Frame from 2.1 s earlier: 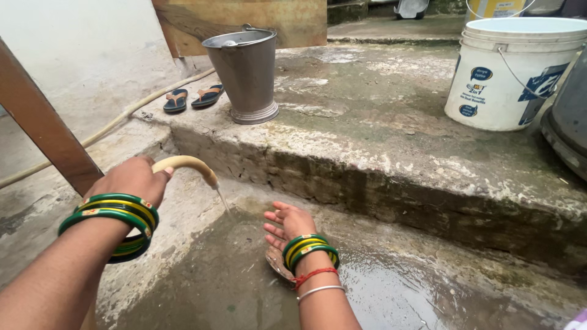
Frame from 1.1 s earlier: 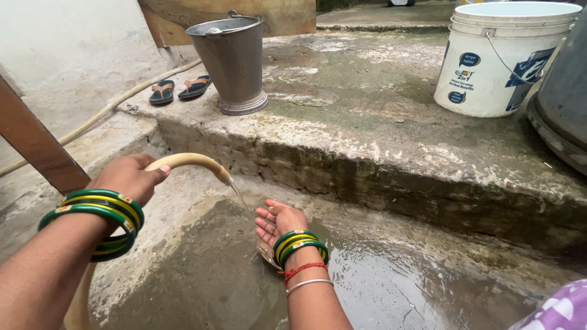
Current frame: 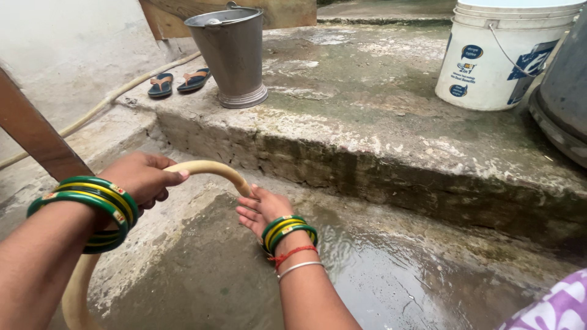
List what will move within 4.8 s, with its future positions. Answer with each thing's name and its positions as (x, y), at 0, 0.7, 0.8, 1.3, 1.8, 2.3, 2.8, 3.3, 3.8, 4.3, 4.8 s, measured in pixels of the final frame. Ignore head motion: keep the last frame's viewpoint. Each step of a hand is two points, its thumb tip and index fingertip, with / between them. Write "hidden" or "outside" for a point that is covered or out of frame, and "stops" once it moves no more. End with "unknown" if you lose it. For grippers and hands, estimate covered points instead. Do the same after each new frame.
beige water hose: (202, 167) (203, 208) (207, 216) (204, 297) (219, 319) (223, 309) (212, 317) (193, 304) (215, 251) (201, 235) (203, 229)
left hand: (188, 175)/(181, 180) (179, 235)/(191, 216) (193, 244)/(206, 226) outside/(223, 292) (205, 243)/(208, 239) (219, 244)/(226, 242) (228, 254)/(233, 266) (234, 281)/(232, 296) (216, 258)/(213, 262) (205, 235)/(205, 236) (207, 230)/(203, 225)
right hand: (255, 186)/(246, 193) (251, 203)/(243, 215) (252, 204)/(246, 214) (244, 259)/(253, 260) (223, 266)/(224, 272) (216, 267)/(220, 268) (224, 262)/(221, 264) (233, 255)/(231, 258) (223, 233)/(220, 246) (209, 220)/(202, 240) (209, 216)/(209, 238)

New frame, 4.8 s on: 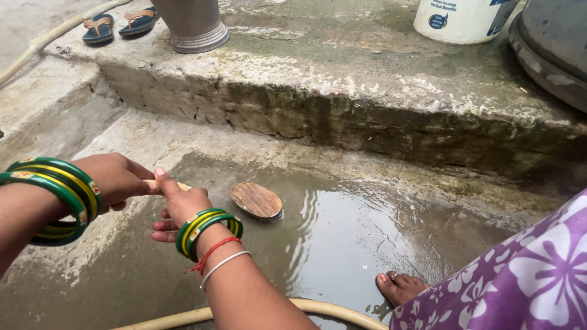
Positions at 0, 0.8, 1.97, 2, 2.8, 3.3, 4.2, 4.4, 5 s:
beige water hose: (152, 186) (154, 172) (255, 144) (261, 145) (293, 150) (210, 167) (116, 199) (110, 204) (108, 200)
left hand: (157, 186)/(154, 181) (159, 178)/(156, 185) (266, 153)/(267, 139) (275, 154)/(276, 140) (313, 157)/(294, 150) (213, 174)/(216, 161) (120, 198)/(94, 212) (117, 209)/(85, 218) (114, 197)/(110, 196)
right hand: (155, 169)/(163, 195) (152, 154)/(187, 167) (393, 296)/(386, 280) (397, 301)/(390, 286) (398, 300)/(390, 290) (255, 180)/(254, 197) (120, 177)/(134, 217) (109, 183)/(136, 227) (113, 178)/(145, 226)

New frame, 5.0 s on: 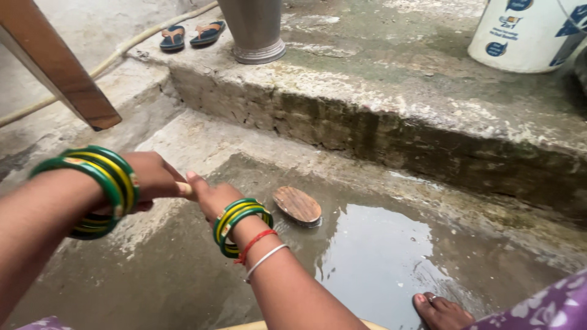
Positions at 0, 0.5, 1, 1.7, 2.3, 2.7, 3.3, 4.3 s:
beige water hose: (183, 190) (183, 179) (188, 177) (181, 193) (191, 273) (220, 288) (241, 301) (256, 296)
brown wooden door: (53, 64) (53, 64) (53, 64) (53, 64) (33, 53) (55, 57) (92, 64) (143, 55)
left hand: (190, 188)/(184, 187) (175, 176)/(174, 175) (178, 173)/(183, 174) (190, 189)/(180, 213) (116, 148)/(43, 83) (131, 143)/(73, 79) (144, 145)/(138, 78) (197, 238)/(199, 238)
right hand: (190, 172)/(207, 216) (201, 167)/(205, 190) (212, 181)/(209, 188) (192, 180)/(182, 190) (191, 201)/(195, 205) (196, 224)/(198, 220) (209, 241)/(212, 231) (208, 247)/(208, 244)

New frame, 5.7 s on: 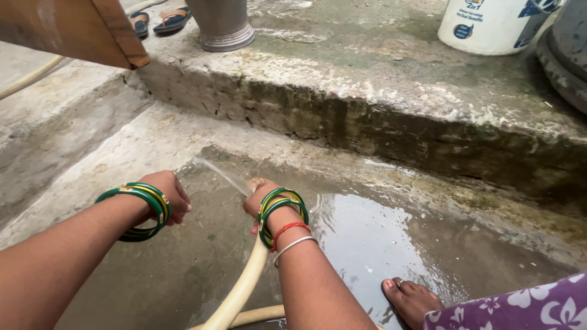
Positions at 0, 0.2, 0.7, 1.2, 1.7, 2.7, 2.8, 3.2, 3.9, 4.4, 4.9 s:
beige water hose: (246, 282) (251, 281) (246, 280) (236, 277) (223, 277) (238, 279) (237, 278) (250, 278) (246, 278) (231, 274) (212, 242)
left hand: (187, 207)/(185, 208) (192, 195)/(191, 196) (197, 192)/(189, 190) (188, 183)/(179, 181) (151, 158)/(134, 165) (172, 171)/(161, 180) (176, 173)/(163, 180) (187, 176)/(172, 178) (203, 183)/(186, 184) (246, 214)/(237, 209) (255, 217)/(251, 234)
right hand: (252, 203)/(254, 196) (265, 200)/(266, 196) (265, 199)/(266, 198) (245, 187)/(243, 187) (393, 295)/(382, 280) (397, 298)/(385, 281) (396, 297)/(384, 281) (395, 296)/(385, 282) (392, 285)/(395, 285) (256, 205)/(257, 211) (251, 194)/(256, 207)

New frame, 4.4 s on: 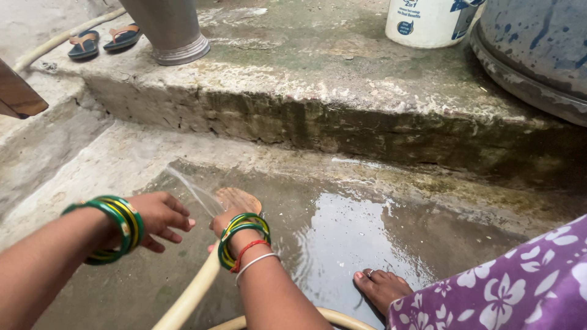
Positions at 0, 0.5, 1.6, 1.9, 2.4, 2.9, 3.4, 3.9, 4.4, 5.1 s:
beige water hose: (197, 288) (169, 258) (136, 194) (129, 195) (132, 193) (122, 196) (132, 194) (123, 199) stops
oval wooden scrub brush: (238, 201) (238, 201) (238, 201) (238, 201) (238, 201) (238, 201) (238, 201) (238, 201) (229, 192) (222, 187)
left hand: (198, 225)/(192, 221) (209, 226)/(207, 244) (139, 193)/(138, 196) (139, 195)/(134, 201) (138, 203)/(146, 186) (134, 202)/(144, 184) (129, 202)/(144, 182) (115, 206)/(125, 191) (178, 241)/(176, 216) (216, 239)/(200, 212)
right hand: (216, 214)/(219, 220) (209, 203)/(216, 216) (362, 285)/(354, 277) (362, 286)/(354, 275) (365, 281)/(358, 276) (364, 285)/(356, 276) (149, 184)/(135, 195) (171, 200)/(168, 203) (222, 225)/(224, 217) (225, 219)/(226, 189)

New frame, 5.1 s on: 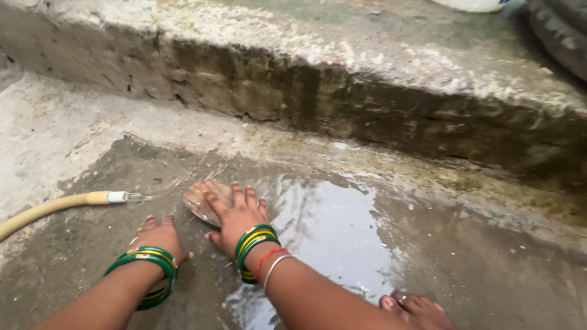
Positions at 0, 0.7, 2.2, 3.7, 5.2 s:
oval wooden scrub brush: (209, 201) (200, 182) (179, 169) (190, 152) (218, 163)
left hand: (191, 257)/(166, 217) (200, 269)/(167, 220) (195, 272)/(176, 231) (194, 275)/(165, 235) (195, 272)/(161, 233)
right hand: (207, 237)/(208, 190) (206, 214)/(198, 180) (185, 197)/(184, 165) (195, 183)/(191, 150) (229, 195)/(224, 159)

